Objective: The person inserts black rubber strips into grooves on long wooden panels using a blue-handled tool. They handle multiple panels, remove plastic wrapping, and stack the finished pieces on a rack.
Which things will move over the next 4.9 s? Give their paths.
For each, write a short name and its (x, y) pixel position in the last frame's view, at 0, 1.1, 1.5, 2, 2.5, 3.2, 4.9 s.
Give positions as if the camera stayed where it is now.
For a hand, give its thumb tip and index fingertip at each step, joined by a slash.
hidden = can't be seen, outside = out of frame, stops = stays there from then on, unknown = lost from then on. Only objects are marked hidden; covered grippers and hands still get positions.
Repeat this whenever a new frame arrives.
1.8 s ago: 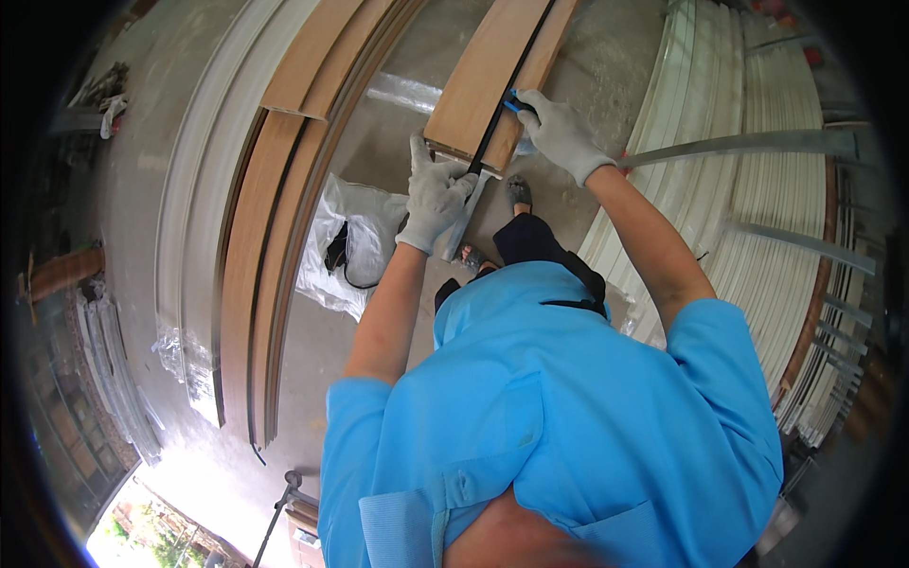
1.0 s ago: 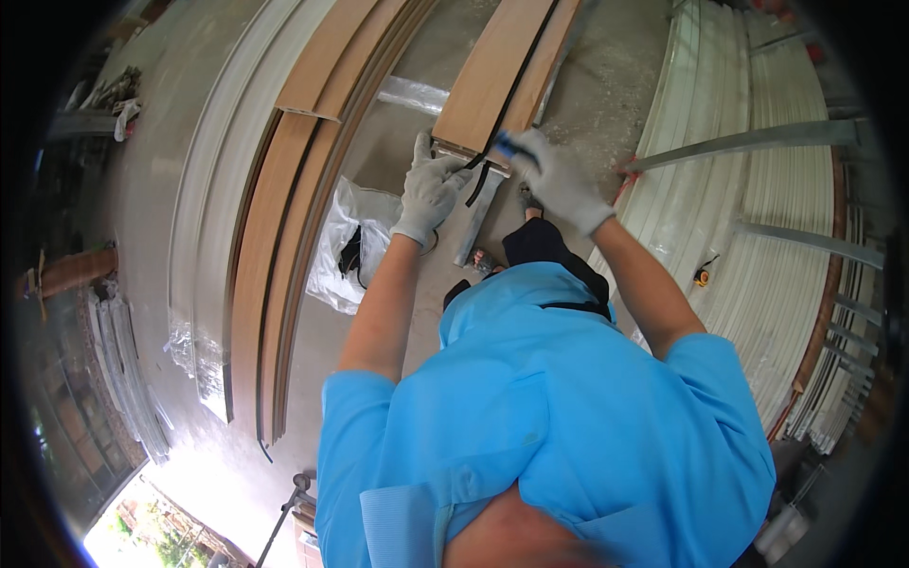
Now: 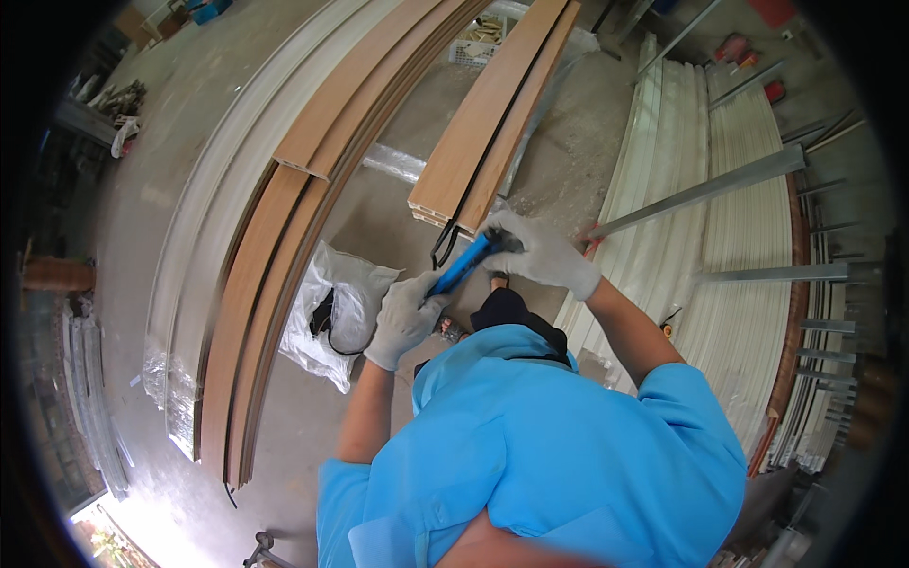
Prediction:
blue-handled utility knife: (466, 261) (478, 285) (470, 278) (568, 231) (556, 113) (401, 6) hidden
long black rubber strip: (438, 256) (423, 280) (431, 276) (293, 292) (241, 256) (243, 190) (335, 292)
short wooden panel: (362, 71) (362, 71) (362, 71) (362, 71) (362, 71) (398, 34) (414, 48)
left hand: (450, 299)/(447, 285) (421, 292)/(424, 298) (428, 288)/(437, 306) (312, 283)/(328, 284) (258, 237)/(272, 235) (268, 169)/(268, 183) (303, 273)/(308, 238)
right hand: (489, 266)/(481, 235) (495, 304)/(494, 286) (476, 290)/(482, 278) (569, 244)/(577, 259) (550, 124)/(549, 125) (404, 11)/(399, 7) unknown

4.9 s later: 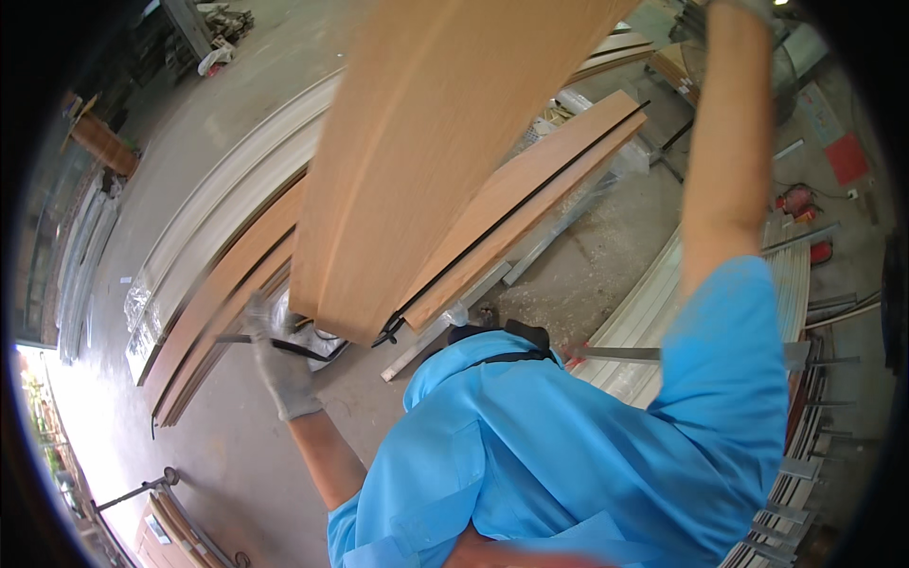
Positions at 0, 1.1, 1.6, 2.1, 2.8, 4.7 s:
blue-handled utility knife: hidden (615, 155) (585, 89) (528, 123) (557, 123) (624, 89)
long black rubber strip: (263, 341) (328, 290) (337, 293) (346, 153) (539, 114) (599, 108)
short wooden panel: (433, 128) (508, 204) (506, 222) stops
left hand: (249, 312)/(269, 281) (344, 285)/(334, 297) (345, 289)/(329, 290) (368, 170)/(366, 167) (555, 123)/(541, 127) (642, 128)/(619, 99)

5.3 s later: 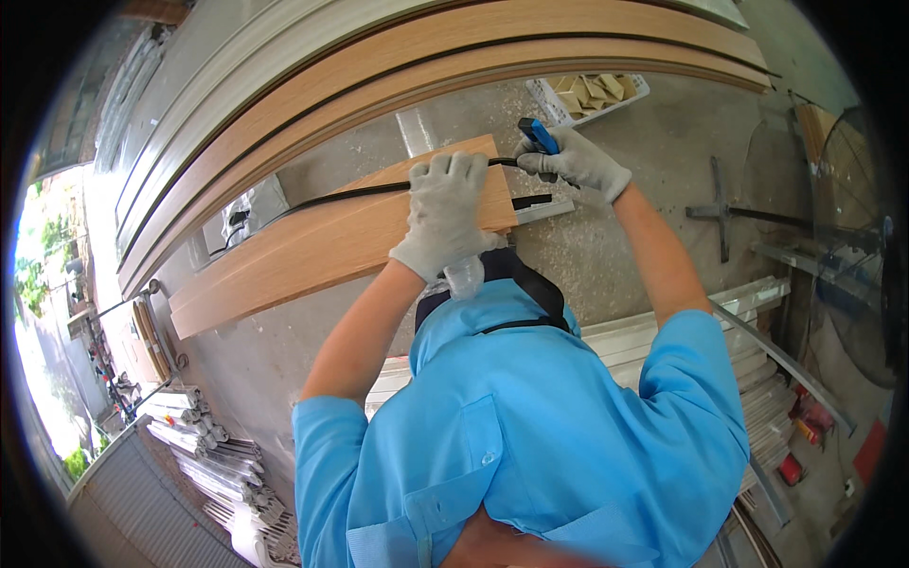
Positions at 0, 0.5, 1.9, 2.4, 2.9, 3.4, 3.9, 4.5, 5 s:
blue-handled utility knife: (540, 139) (544, 146) (559, 97) (491, 145) (405, 175) (314, 210) (308, 211) (306, 217) (222, 266)
long black rubber strip: (386, 187) (389, 187) (391, 185) (357, 204) (313, 221) (298, 233) (282, 241) (232, 264) (220, 275)
left hand: (495, 230)/(481, 165) (509, 226)/(502, 158) (367, 196)/(357, 173) (272, 244)/(266, 238) (277, 242)/(272, 242) (277, 240)/(272, 240) (281, 240)/(277, 236) (207, 281)/(205, 279) (204, 280)/(204, 280)
right hand: (520, 165)/(520, 163) (517, 163)/(520, 165) (543, 109)/(539, 92) (491, 149)/(492, 133) (406, 182)/(407, 167) (315, 216)/(321, 204) (307, 220)/(312, 206) (303, 225)/(307, 211) (226, 277)/(229, 267)

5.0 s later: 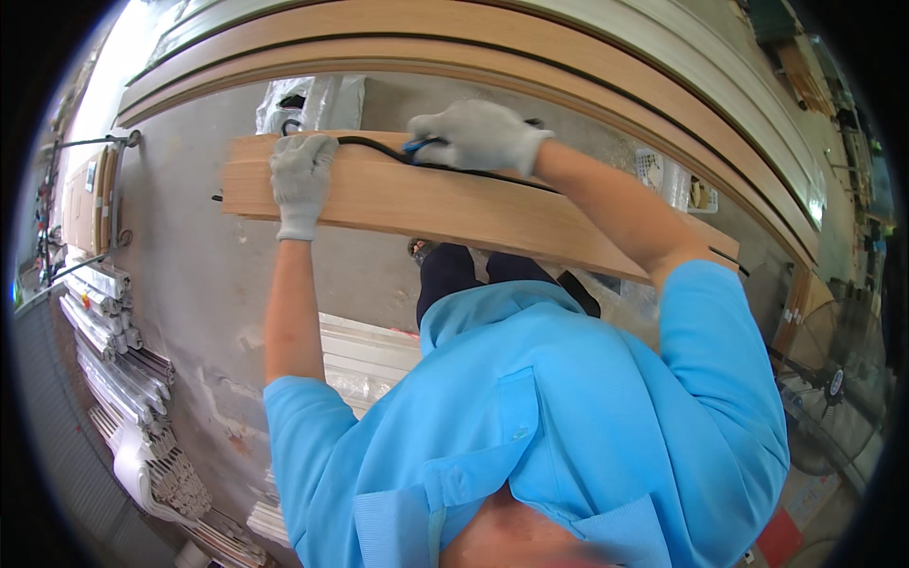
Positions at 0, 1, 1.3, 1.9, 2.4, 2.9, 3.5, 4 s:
blue-handled utility knife: (422, 146) (433, 151) (436, 148) (409, 149) (295, 143) (276, 140) (228, 140) (315, 198)
long black rubber strip: (398, 155) (375, 156) (333, 143) (299, 157) (257, 160) (243, 162) (169, 184) (169, 184)
left hand: (334, 143)/(327, 142) (345, 156)/(342, 154) (275, 135)/(277, 129) (244, 172)/(254, 173) (249, 172)/(258, 174) (248, 171)/(258, 172) (267, 197)/(273, 173) (272, 195)/(273, 174)
right hand: (426, 166)/(429, 154) (432, 158)/(436, 150) (432, 157)/(433, 148) (405, 161)/(407, 148) (294, 151)/(298, 139) (267, 151)/(275, 137) (187, 154)/(207, 104) (330, 228)/(330, 197)

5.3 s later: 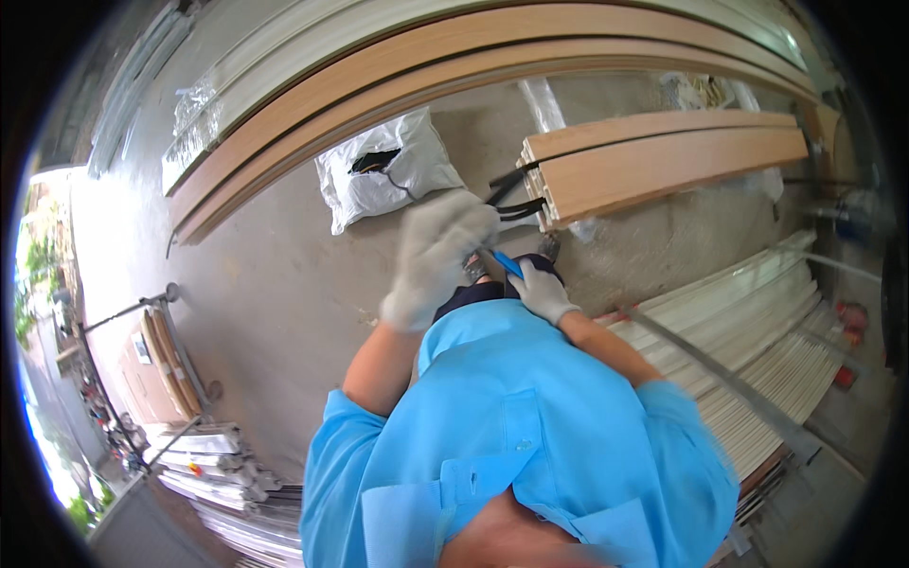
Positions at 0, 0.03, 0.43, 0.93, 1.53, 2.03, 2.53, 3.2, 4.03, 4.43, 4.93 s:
blue-handled utility knife: (507, 264) (510, 272) (480, 234) (495, 193) (437, 108) (457, 124) (443, 112) (473, 165) (490, 168) (382, 154) (194, 205)
long black rubber strip: (500, 190) (477, 169) (316, 245) (205, 315) (180, 204) (179, 233) (183, 212) (195, 273) (194, 272) (199, 278) (141, 267)
long wooden panel: (483, 50) (483, 50) (483, 50) (483, 50) (414, 64) (405, 86) (399, 86) (402, 128) (348, 176) (283, 204) (283, 204)
left hand: (460, 204)/(469, 222) (434, 202)/(447, 221) (333, 229)/(352, 229) (199, 302)/(212, 296) (186, 191)/(194, 192) (178, 222)/(193, 224) (186, 199)/(202, 204) (196, 259)/(210, 263) (196, 258)/(215, 258) (199, 260)/(219, 258) (164, 258)/(179, 255)
right hand: (512, 275)/(526, 267) (511, 286)/(525, 279) (485, 251)/(491, 247) (478, 215)/(484, 216) (419, 95)/(421, 98) (441, 108)/(438, 115) (421, 106)/(419, 119) (450, 154)/(452, 171) (471, 162)/(472, 167) (377, 170)/(393, 151) (189, 210)/(198, 203)

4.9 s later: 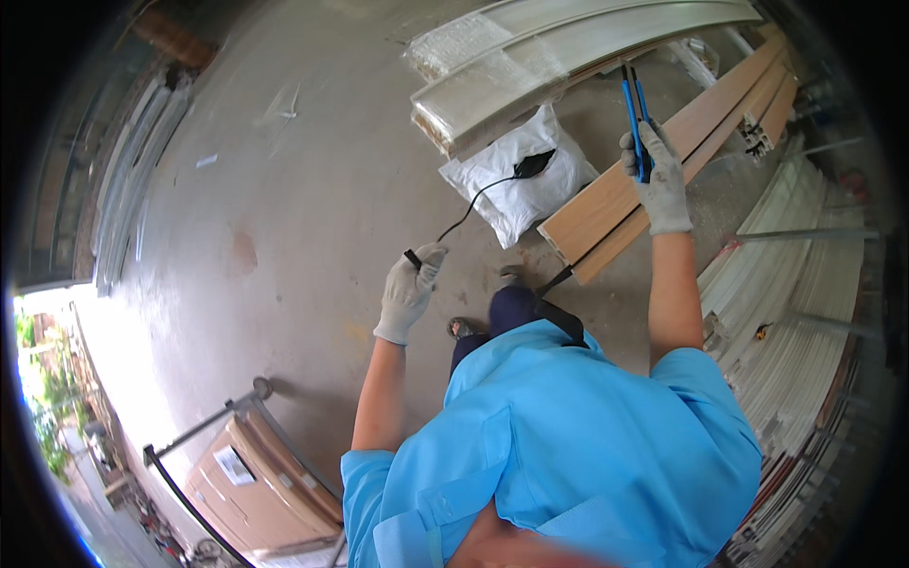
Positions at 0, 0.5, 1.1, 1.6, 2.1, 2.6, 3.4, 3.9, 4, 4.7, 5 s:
blue-handled utility knife: (636, 125) (576, 104) (541, 102) (529, 93) (385, 226) (501, 207) (515, 175) (509, 38) (504, 41) (392, 151) (406, 112)
long black rubber strip: (416, 260) (315, 143) (428, 38) (541, 95) (517, 81) (502, 97) (390, 170) (506, 43) (510, 49) (394, 125) (403, 63)
long white panel: (582, 45) (582, 45) (582, 45) (582, 45) (582, 45) (595, 54) (542, 31) stops
clear plastic wrap: (490, 97) (490, 97) (490, 97) (503, 126) (513, 130) (514, 122) (387, 202) hidden hidden hidden hidden
clear plastic wrap: (457, 45) (457, 45) (457, 45) (457, 45) (457, 45) (457, 45) (457, 45) (462, 50) (458, 58) (363, 192) (373, 75)
left hand: (437, 252)/(442, 256) (330, 129)/(352, 140) (430, 41)/(440, 51) (529, 93)/(533, 95) (511, 85)/(515, 89) (493, 100)/(498, 101) (377, 173)/(386, 178) (499, 44)/(515, 37) (502, 52)/(517, 49) (358, 153)/(370, 158) (404, 64)/(415, 64)
right hand: (646, 125)/(638, 124) (575, 124)/(583, 107) (523, 113)/(549, 115) (515, 112)/(538, 103) (369, 216)/(389, 225) (494, 190)/(495, 189) (486, 164)/(498, 181) (499, 49)/(520, 46) (491, 53)/(514, 52) (364, 154)/(384, 162) (384, 108)/(403, 123)

